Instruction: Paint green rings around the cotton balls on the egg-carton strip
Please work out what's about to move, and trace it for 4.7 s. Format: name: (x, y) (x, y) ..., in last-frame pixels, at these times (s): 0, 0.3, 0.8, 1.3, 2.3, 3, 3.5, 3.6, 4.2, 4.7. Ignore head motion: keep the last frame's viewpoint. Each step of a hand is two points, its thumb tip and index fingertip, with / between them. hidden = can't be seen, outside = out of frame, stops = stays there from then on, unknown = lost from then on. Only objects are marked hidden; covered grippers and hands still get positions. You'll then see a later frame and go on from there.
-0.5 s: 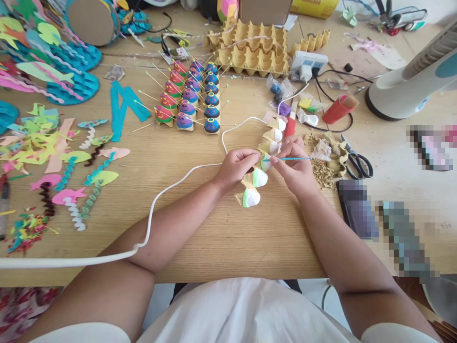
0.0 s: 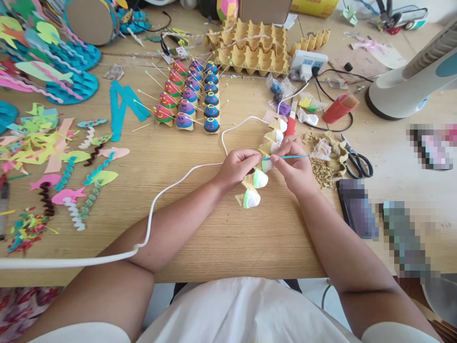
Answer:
right hand: (270, 157)/(278, 159) (273, 155)/(280, 158) (269, 155)/(278, 159) (274, 153)/(280, 158) (271, 154)/(279, 157) (273, 151)/(280, 157) (274, 150)/(283, 157) (274, 150)/(284, 156) (278, 148)/(286, 155) (279, 148)/(284, 155)

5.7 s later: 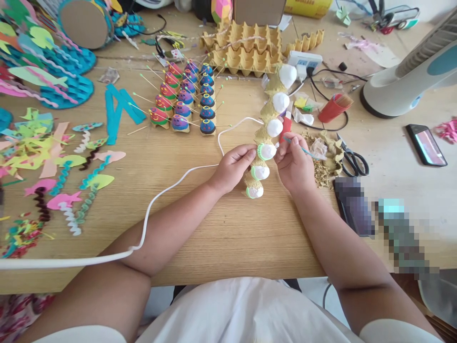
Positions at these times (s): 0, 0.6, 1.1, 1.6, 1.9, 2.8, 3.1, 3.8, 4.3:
egg-carton strip with white balls: (269, 139) (262, 130) (262, 131) (257, 137) (256, 140) (257, 138) stops
thin blue brush tool: (300, 146) (285, 158) (286, 159) (281, 161) (280, 162) (282, 161) stops
left hand: (258, 149)/(259, 153) (253, 138)/(257, 141) (243, 138)/(255, 142) (242, 138)/(253, 143) (246, 141)/(253, 145) (245, 138)/(254, 141) (246, 137)/(254, 142) (243, 134)/(253, 141) (244, 140)/(249, 145)
right hand: (293, 136)/(285, 141) (270, 152)/(267, 147) (269, 154)/(268, 147) (264, 159)/(264, 153) (262, 161)/(263, 154) (264, 158)/(265, 152) stops

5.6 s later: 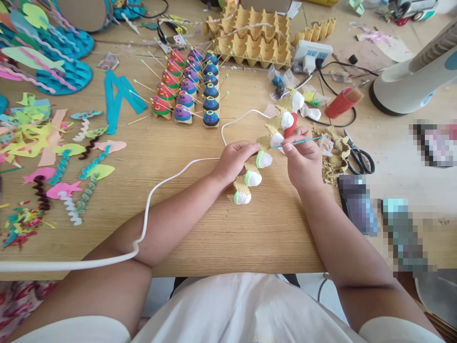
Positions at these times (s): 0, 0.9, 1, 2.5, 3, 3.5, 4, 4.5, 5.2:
egg-carton strip with white balls: (268, 148) (269, 150) (269, 150) (269, 144) (259, 130) (257, 132) stops
thin blue brush tool: (298, 142) (292, 145) (292, 145) (304, 139) (291, 146) (286, 151) stops
left hand: (261, 143)/(254, 157) (262, 143)/(253, 158) (262, 143)/(252, 159) (262, 136)/(254, 152) (255, 131)/(259, 137) (250, 138)/(263, 133) (249, 140)/(262, 132) (249, 140)/(260, 137) (249, 141)/(264, 131)
right hand: (282, 145)/(280, 144) (274, 150)/(273, 148) (274, 149)/(273, 148) (295, 137)/(291, 141) (283, 147)/(286, 149) (272, 151)/(275, 152) (271, 152)/(272, 153) (271, 150)/(272, 151) (273, 148)/(274, 149)

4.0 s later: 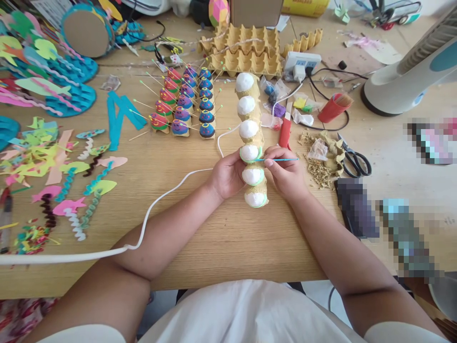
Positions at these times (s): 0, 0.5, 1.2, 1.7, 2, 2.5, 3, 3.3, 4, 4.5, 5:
right hand: (264, 161)/(266, 161) (264, 159)/(265, 159) (266, 157)/(267, 158) (268, 158)/(269, 160) (268, 157)/(270, 159) (270, 156)/(271, 158) (269, 157)/(271, 159) (270, 156)/(271, 157) (273, 155)/(275, 156) stops

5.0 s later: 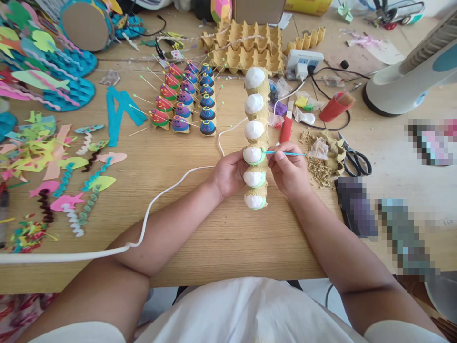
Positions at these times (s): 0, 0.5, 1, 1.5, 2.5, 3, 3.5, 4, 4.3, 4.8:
left hand: (248, 149)/(261, 141) (249, 150)/(262, 140) (250, 150)/(264, 143) (249, 150)/(262, 141) (250, 149)/(263, 145) (251, 151)/(261, 151) (251, 150)/(256, 151) stops
right hand: (276, 153)/(277, 154) (274, 152)/(277, 154) (277, 150)/(279, 152) (276, 151)/(277, 153) (280, 148)/(279, 154) (276, 149)/(276, 154) (283, 146)/(284, 153) (276, 149)/(278, 154) (280, 146)/(282, 153) (279, 146)/(282, 154)

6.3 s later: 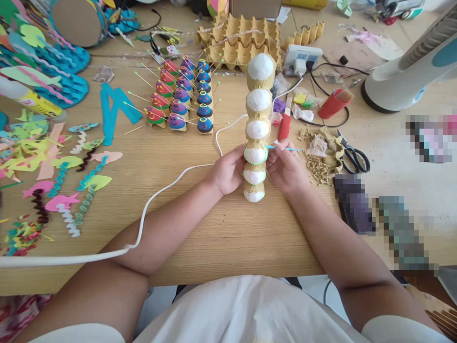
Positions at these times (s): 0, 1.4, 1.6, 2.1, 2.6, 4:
thin blue brush tool: (281, 148) (282, 154) (285, 150) (285, 150) (278, 151) (282, 129)
left hand: (248, 142)/(258, 145) (244, 143)/(253, 144) (246, 143)/(254, 144) (247, 143)/(256, 143) (246, 143)/(257, 146) (241, 135)/(247, 137)
right hand: (276, 142)/(280, 152) (269, 147)/(276, 157) (278, 141)/(282, 154) (275, 143)/(280, 149) (271, 148)/(273, 151) (283, 125)/(287, 130)

